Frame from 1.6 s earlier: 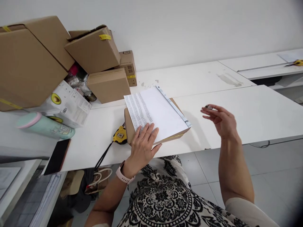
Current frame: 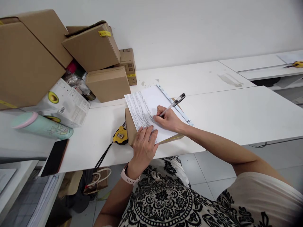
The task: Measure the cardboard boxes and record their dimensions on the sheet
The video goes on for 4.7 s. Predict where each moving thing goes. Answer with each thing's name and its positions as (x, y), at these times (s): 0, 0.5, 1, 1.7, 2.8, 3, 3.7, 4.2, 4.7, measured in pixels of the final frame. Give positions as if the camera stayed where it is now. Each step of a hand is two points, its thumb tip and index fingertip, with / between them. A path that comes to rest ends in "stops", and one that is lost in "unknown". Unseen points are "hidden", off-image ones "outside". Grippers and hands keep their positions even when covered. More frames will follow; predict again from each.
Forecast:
pen with black cap: (171, 105) (171, 106) (171, 105) (171, 104) (171, 104) (172, 104) (172, 104) (172, 104) (178, 112)
right hand: (154, 118)/(160, 118) (153, 118)/(160, 118) (154, 118)/(161, 118) (155, 118)/(161, 118) (156, 118)/(161, 117) (156, 118)/(162, 117) (156, 117)/(162, 117) (157, 117)/(162, 117) (156, 111)/(161, 109)

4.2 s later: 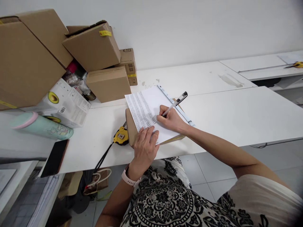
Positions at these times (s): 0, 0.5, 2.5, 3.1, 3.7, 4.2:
white record sheets with blue binding: (155, 112) (154, 114) (217, 117) (219, 124) stops
pen with black cap: (174, 105) (180, 113) (242, 142) (201, 128) stops
yellow and black tape measure: (121, 137) (121, 137) (122, 135) (115, 135) (148, 167) (138, 161)
left hand: (157, 140)/(159, 132) (156, 140)/(159, 132) (126, 141)/(116, 132) (118, 134)/(109, 130) (134, 177)/(141, 152) (126, 163)/(129, 144)
right hand: (158, 118)/(163, 117) (157, 112)/(162, 110) (225, 130)/(231, 133) (214, 127)/(212, 119) (205, 143)/(191, 137) (201, 130)/(203, 131)

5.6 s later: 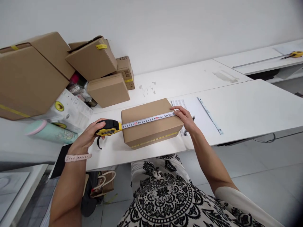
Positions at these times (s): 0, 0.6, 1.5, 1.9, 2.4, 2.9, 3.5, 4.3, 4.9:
brown cardboard box with yellow tape: (151, 124) (151, 124) (151, 124) (151, 124) (151, 124) (151, 122) (150, 125) (143, 121) (143, 121)
yellow and black tape measure: (108, 128) (106, 130) (158, 190) (176, 175) (177, 177) (127, 167) (118, 155) (154, 186) (160, 187)
left hand: (107, 123)/(110, 123) (105, 124)/(108, 125) (153, 204)/(165, 167) (175, 177)/(174, 160) (174, 179)/(174, 161) (127, 176)/(123, 150) (108, 166)/(121, 134) (142, 180)/(157, 159) (148, 184)/(164, 164)
right hand: (174, 111)/(171, 110) (174, 112)/(171, 111) (156, 93)/(155, 92) (149, 101)/(149, 102) (148, 100)/(151, 102) (184, 121)/(180, 124) (172, 112)/(171, 103) (152, 99)/(148, 100) (151, 101)/(147, 101)

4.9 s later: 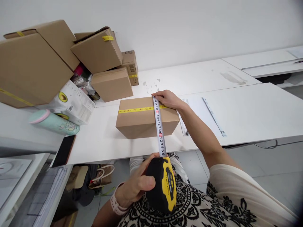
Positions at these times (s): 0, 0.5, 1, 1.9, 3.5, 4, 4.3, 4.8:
brown cardboard box with yellow tape: (147, 117) (147, 117) (147, 117) (147, 117) (160, 122) (139, 124) stops
white record sheets with blue binding: (203, 115) (203, 115) (203, 115) (203, 115) (212, 89) (167, 111) (165, 114) (158, 102)
pen with black cap: (187, 132) (187, 132) (191, 126) (219, 126) hidden (200, 120) (211, 115) (183, 107)
yellow and black tape measure: (161, 183) (160, 183) (92, 141) (115, 133) stops
left hand: (150, 179)/(166, 161) (159, 198)/(161, 146) (103, 142)/(82, 131) (123, 134)/(113, 130) (132, 119)/(128, 112) (151, 132)/(146, 120) (163, 145)/(161, 133) (166, 135)/(164, 124)
right hand: (156, 97)/(151, 97) (153, 104)/(145, 102) (192, 113)/(195, 113) (216, 118)/(218, 117) (200, 105)/(194, 104) (189, 113)/(190, 108) (207, 100)/(203, 96) (161, 106)/(161, 113)

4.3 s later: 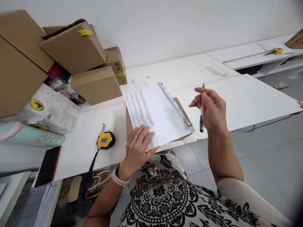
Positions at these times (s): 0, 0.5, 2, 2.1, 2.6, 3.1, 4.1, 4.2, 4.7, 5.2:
white record sheets with blue binding: (157, 115) (149, 104) stops
pen with black cap: (202, 110) (174, 105) (169, 104) (169, 104) (169, 103) (170, 102) stops
left hand: (158, 145)/(155, 133) (160, 135)/(157, 123) stops
right hand: (197, 95)/(192, 92) (152, 106)/(153, 113) (153, 115)/(159, 115) (153, 115)/(159, 115) (153, 116)/(158, 116) (153, 115)/(159, 115) stops

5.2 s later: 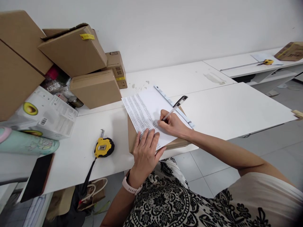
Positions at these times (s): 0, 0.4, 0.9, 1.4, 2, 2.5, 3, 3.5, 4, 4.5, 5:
brown cardboard box with yellow tape: (132, 134) (132, 134) (132, 134) (132, 134) (132, 134) (148, 135) (165, 129) (165, 129) (161, 128) stops
white record sheets with blue binding: (153, 112) (152, 112) (152, 113) (152, 113) (159, 123) (185, 119) (197, 115) stops
pen with black cap: (173, 108) (173, 108) (173, 109) (173, 109) (195, 130) (214, 133) (214, 130) (192, 120) stops
yellow and black tape measure: (104, 147) (104, 147) (104, 147) (104, 147) (104, 147) (104, 147) (104, 147) (104, 147) (106, 148) (114, 153) (157, 146)
left hand: (164, 145)/(159, 134) (164, 144)/(160, 134) (164, 144)/(159, 134) (164, 145)/(159, 134) (130, 153)/(121, 139) (142, 152)/(124, 136) (137, 150)/(126, 136) (139, 150)/(130, 137) (115, 149)/(98, 142) (90, 149)/(115, 146) (148, 138)/(161, 141)
right hand: (158, 123)/(163, 123) (158, 122)/(163, 122) (158, 122)/(163, 122) (159, 121)/(164, 122) (183, 120)/(191, 121) (205, 122)/(213, 125) (213, 128)/(216, 128) (198, 122)/(191, 116) (204, 130)/(203, 121) (197, 130)/(192, 124) (193, 139)/(194, 146)

